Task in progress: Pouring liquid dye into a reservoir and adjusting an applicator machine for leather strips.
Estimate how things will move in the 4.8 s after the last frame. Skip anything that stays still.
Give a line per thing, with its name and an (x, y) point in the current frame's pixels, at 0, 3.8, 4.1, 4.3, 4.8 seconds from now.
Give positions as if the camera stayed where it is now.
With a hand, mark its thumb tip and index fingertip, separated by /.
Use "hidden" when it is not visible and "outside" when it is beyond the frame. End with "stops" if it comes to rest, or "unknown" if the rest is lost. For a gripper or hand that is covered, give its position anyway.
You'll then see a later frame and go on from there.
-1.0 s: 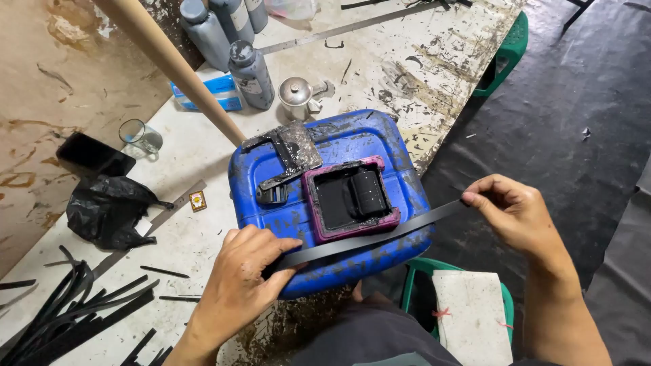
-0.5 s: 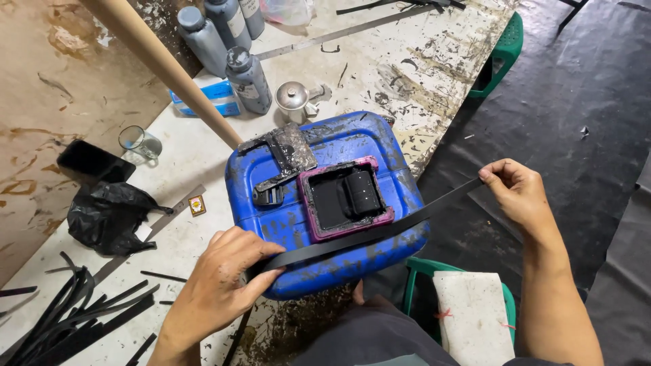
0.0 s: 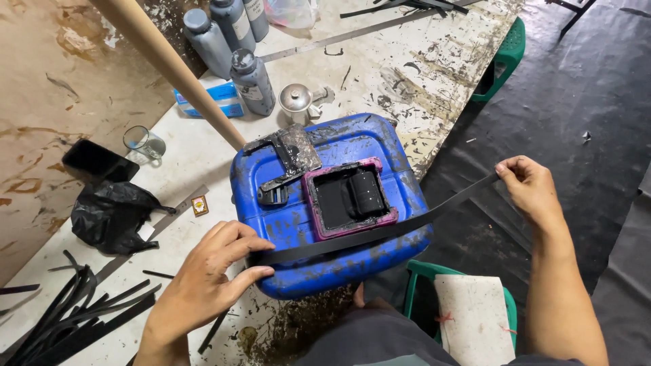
black leather strip: (346, 242) (300, 249) stops
grey plastic dye bottle: (253, 85) (265, 32) outside outside (581, 166)
grey bottle cap: (242, 59) (253, 0) outside outside outside
right hand: (499, 166)/(499, 171) (255, 73)/(236, 25) (306, 48)/outside (384, 41)/outside (611, 208)/outside

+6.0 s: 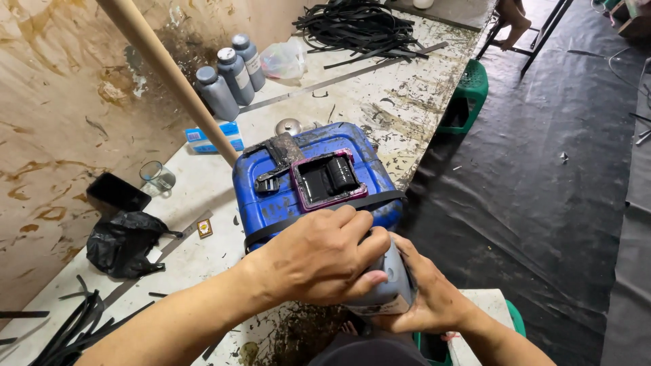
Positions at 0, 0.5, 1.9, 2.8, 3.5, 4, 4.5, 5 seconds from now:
grey plastic dye bottle: (389, 285) (392, 277) (389, 240) (384, 236) (405, 204) (414, 149) (401, 135) (393, 119)
grey bottle cap: (368, 249) (374, 247) (349, 228) (342, 224) (294, 218) (290, 228) stops
left hand: (389, 279)/(370, 246) (397, 251)/(369, 238) (374, 244)/(325, 223) (356, 229)/(313, 228) (271, 222)/(298, 202) (265, 241)/(289, 212) (265, 232)/(292, 212) (261, 232)/(289, 212)
right hand: (377, 318)/(378, 233) (369, 310)/(395, 237) (384, 277)/(389, 207) (383, 272)/(382, 201) (407, 240)/(404, 170) (410, 185)/(392, 122) (390, 159)/(368, 121) (385, 135)/(359, 119)

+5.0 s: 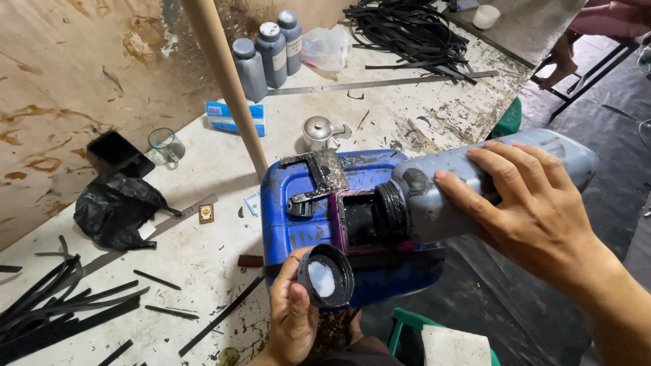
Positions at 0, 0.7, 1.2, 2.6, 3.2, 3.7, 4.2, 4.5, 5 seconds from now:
grey plastic dye bottle: (483, 186) (482, 174) (486, 174) (487, 167) (486, 163) (487, 156) (487, 149) (486, 148) (484, 140)
right hand: (463, 197)/(442, 175) (464, 182)/(429, 182) (467, 178)/(426, 182) (453, 184)/(414, 190) (453, 187)/(412, 192) (443, 183)/(406, 192) (441, 181)/(400, 194) (429, 188)/(397, 191) (426, 181)/(396, 183)

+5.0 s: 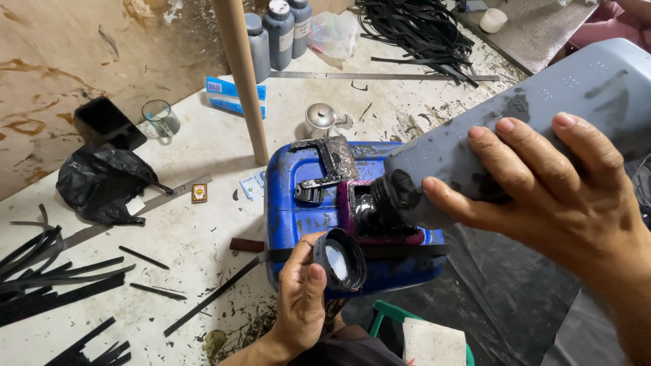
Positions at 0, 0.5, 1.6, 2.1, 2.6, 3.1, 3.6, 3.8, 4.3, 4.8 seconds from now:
grey plastic dye bottle: (519, 138) (516, 125) (520, 126) (516, 138) (520, 130) (505, 133) (526, 131) (525, 123) (520, 132) (515, 112)
right hand: (450, 175)/(423, 175) (457, 158)/(423, 163) (461, 153)/(423, 163) (454, 169)/(418, 176) (458, 159)/(425, 164) (449, 163)/(412, 172) (464, 168)/(428, 173) (460, 164)/(425, 174) (453, 176)/(416, 193) (444, 169)/(409, 176)

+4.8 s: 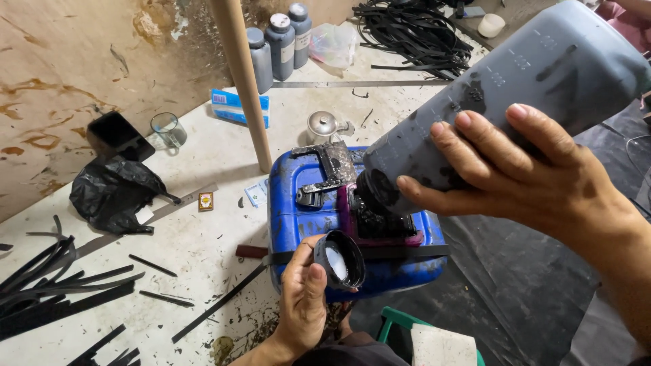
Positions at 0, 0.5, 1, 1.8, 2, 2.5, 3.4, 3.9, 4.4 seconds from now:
grey plastic dye bottle: (500, 114) (509, 124) (487, 133) (503, 129) (500, 128) (506, 128) (495, 130) (486, 112) (483, 135)
right hand: (438, 170)/(402, 178) (443, 172)/(413, 186) (445, 166)/(399, 191) (446, 165)/(412, 181) (446, 166)/(410, 183) (431, 179)/(403, 204) (433, 177)/(400, 206) (427, 163)/(395, 181) (417, 215)/(395, 203)

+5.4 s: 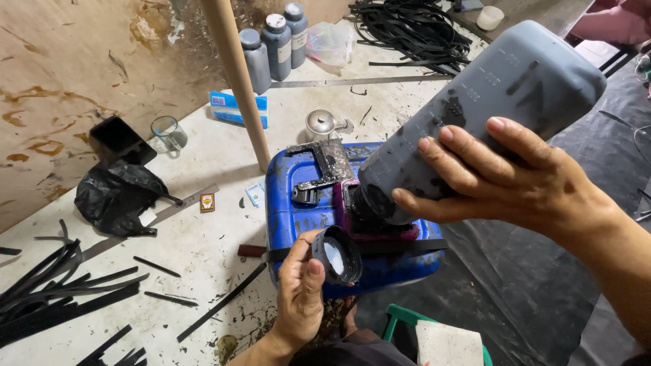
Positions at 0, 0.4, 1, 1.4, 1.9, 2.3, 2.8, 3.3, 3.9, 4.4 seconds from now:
grey plastic dye bottle: (480, 127) (478, 114) (457, 158) (451, 166) (454, 166) (454, 165) (455, 170) (448, 178) (442, 178) (460, 176)
grey bottle cap: (337, 256) (338, 257) (349, 220) (372, 207) (372, 204) (371, 207) (371, 198) (375, 187) (384, 187) (391, 179)
left hand: (318, 260)/(337, 243) (321, 265)/(338, 244) (357, 248)/(339, 188) (383, 238)/(370, 174) (379, 233)/(373, 177) (375, 236)/(373, 181) (376, 228)/(370, 172) (380, 214)/(371, 162) (388, 202)/(373, 174) (400, 196)/(378, 168)
right hand: (429, 168)/(394, 190) (428, 150)/(398, 171) (450, 180)/(441, 136) (444, 196)/(447, 136) (448, 193)/(451, 137) (447, 193)/(460, 130) (447, 198)/(463, 135) (445, 194)/(454, 146) (436, 194)/(443, 152) (437, 199)/(447, 152)

